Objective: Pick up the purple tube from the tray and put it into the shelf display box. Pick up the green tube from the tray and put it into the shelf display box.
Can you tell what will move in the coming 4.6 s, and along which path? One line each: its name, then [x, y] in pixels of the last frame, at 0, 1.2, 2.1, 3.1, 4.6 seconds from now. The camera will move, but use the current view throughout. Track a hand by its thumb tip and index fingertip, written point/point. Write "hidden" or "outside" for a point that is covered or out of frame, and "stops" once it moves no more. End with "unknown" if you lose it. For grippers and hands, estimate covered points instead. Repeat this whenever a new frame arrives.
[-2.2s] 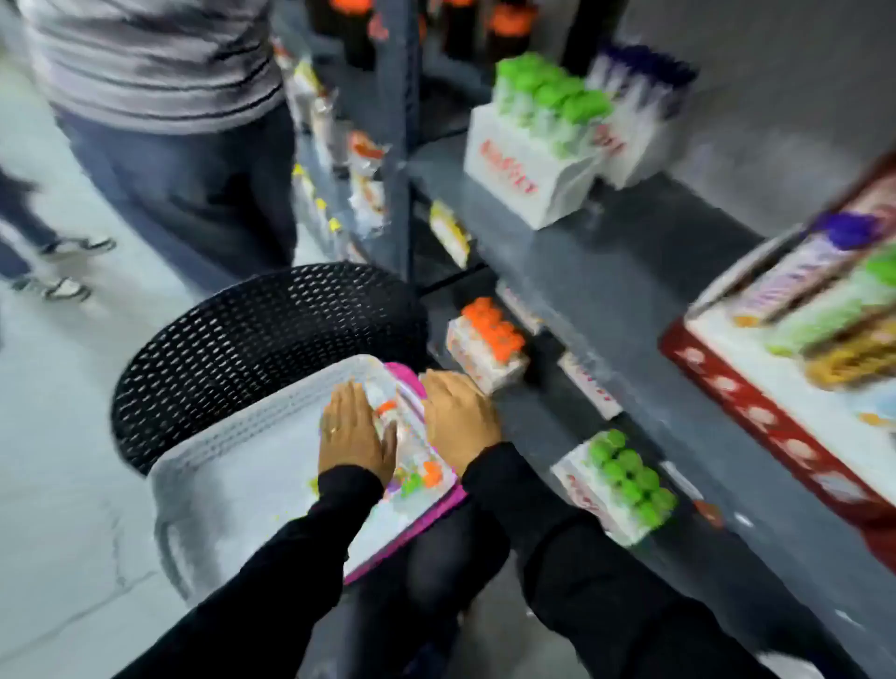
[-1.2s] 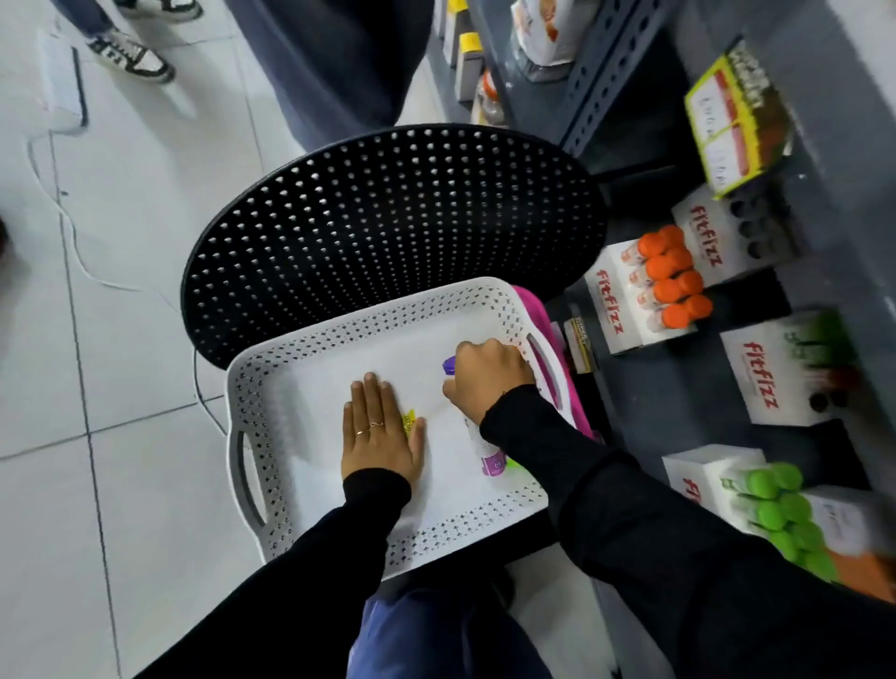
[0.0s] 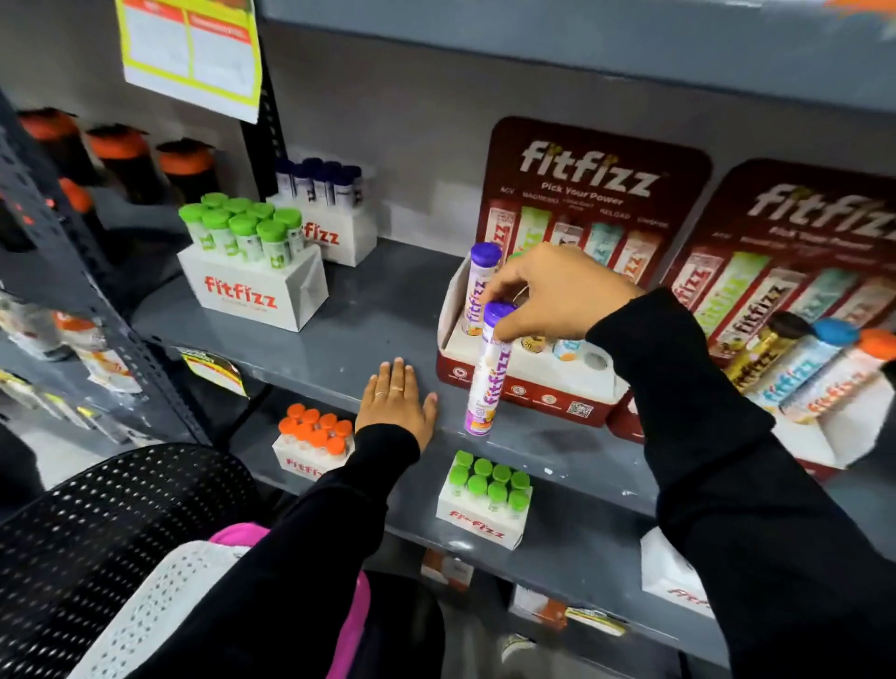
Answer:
purple-capped fitfizz tube: [489, 370] [685, 336] [710, 336] stops
green-capped fitfizz tube: hidden hidden hidden [232, 643] [571, 371]
left hand: [430, 391]/[404, 362] [428, 390]/[404, 362] [408, 409]/[391, 380] outside [464, 400]/[427, 370]
right hand: [494, 328]/[477, 313] [727, 299]/[720, 276] [516, 295]/[500, 275] [211, 621]/[198, 608] [559, 330]/[561, 323]

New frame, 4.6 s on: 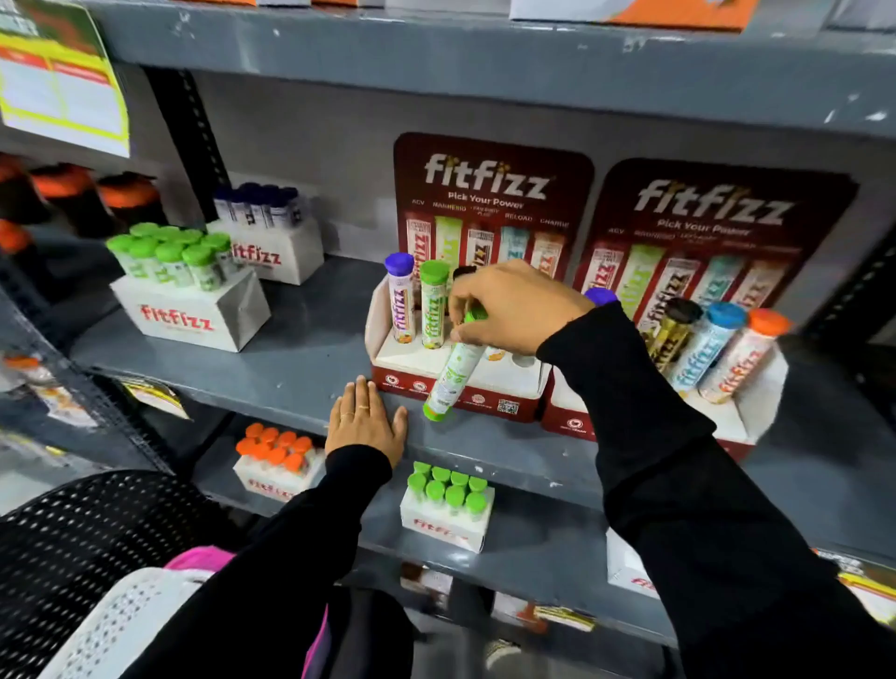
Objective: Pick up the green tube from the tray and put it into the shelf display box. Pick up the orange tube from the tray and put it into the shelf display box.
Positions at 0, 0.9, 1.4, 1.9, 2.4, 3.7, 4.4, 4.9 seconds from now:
green-capped fitfizz tube: [455, 368] [565, 364] [646, 331] [628, 342] [628, 320] stops
orange-capped fitfizz tube: hidden hidden hidden hidden hidden [190, 624] [318, 340] [465, 337]
left hand: [399, 406]/[364, 380] [399, 404]/[364, 380] [399, 405]/[365, 380] [399, 405]/[365, 381] [395, 409]/[363, 384] outside [325, 399]/[287, 377] [375, 405]/[343, 381]
right hand: [452, 330]/[456, 323] [567, 322]/[551, 292] [674, 293]/[660, 266] [644, 314]/[634, 289] [536, 293]/[499, 276] [179, 601]/[182, 603] [324, 297]/[320, 293] [445, 283]/[479, 279]

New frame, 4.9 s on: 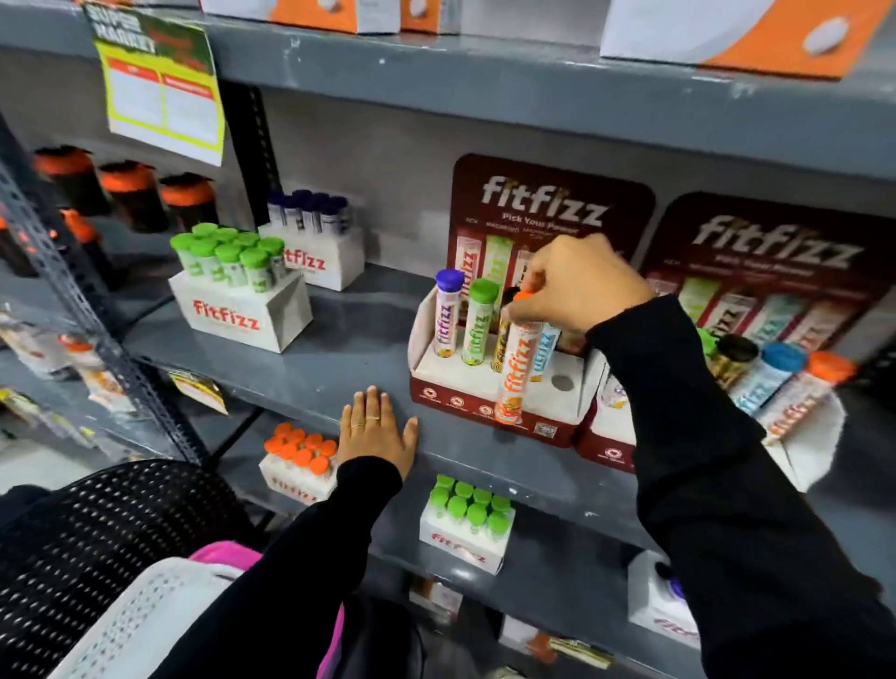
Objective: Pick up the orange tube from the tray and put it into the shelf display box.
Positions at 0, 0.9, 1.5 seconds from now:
orange-capped fitfizz tube: [518, 360] [573, 345] hidden
right hand: [502, 305]/[534, 303] [568, 310]/[592, 302] [553, 325]/[552, 323]

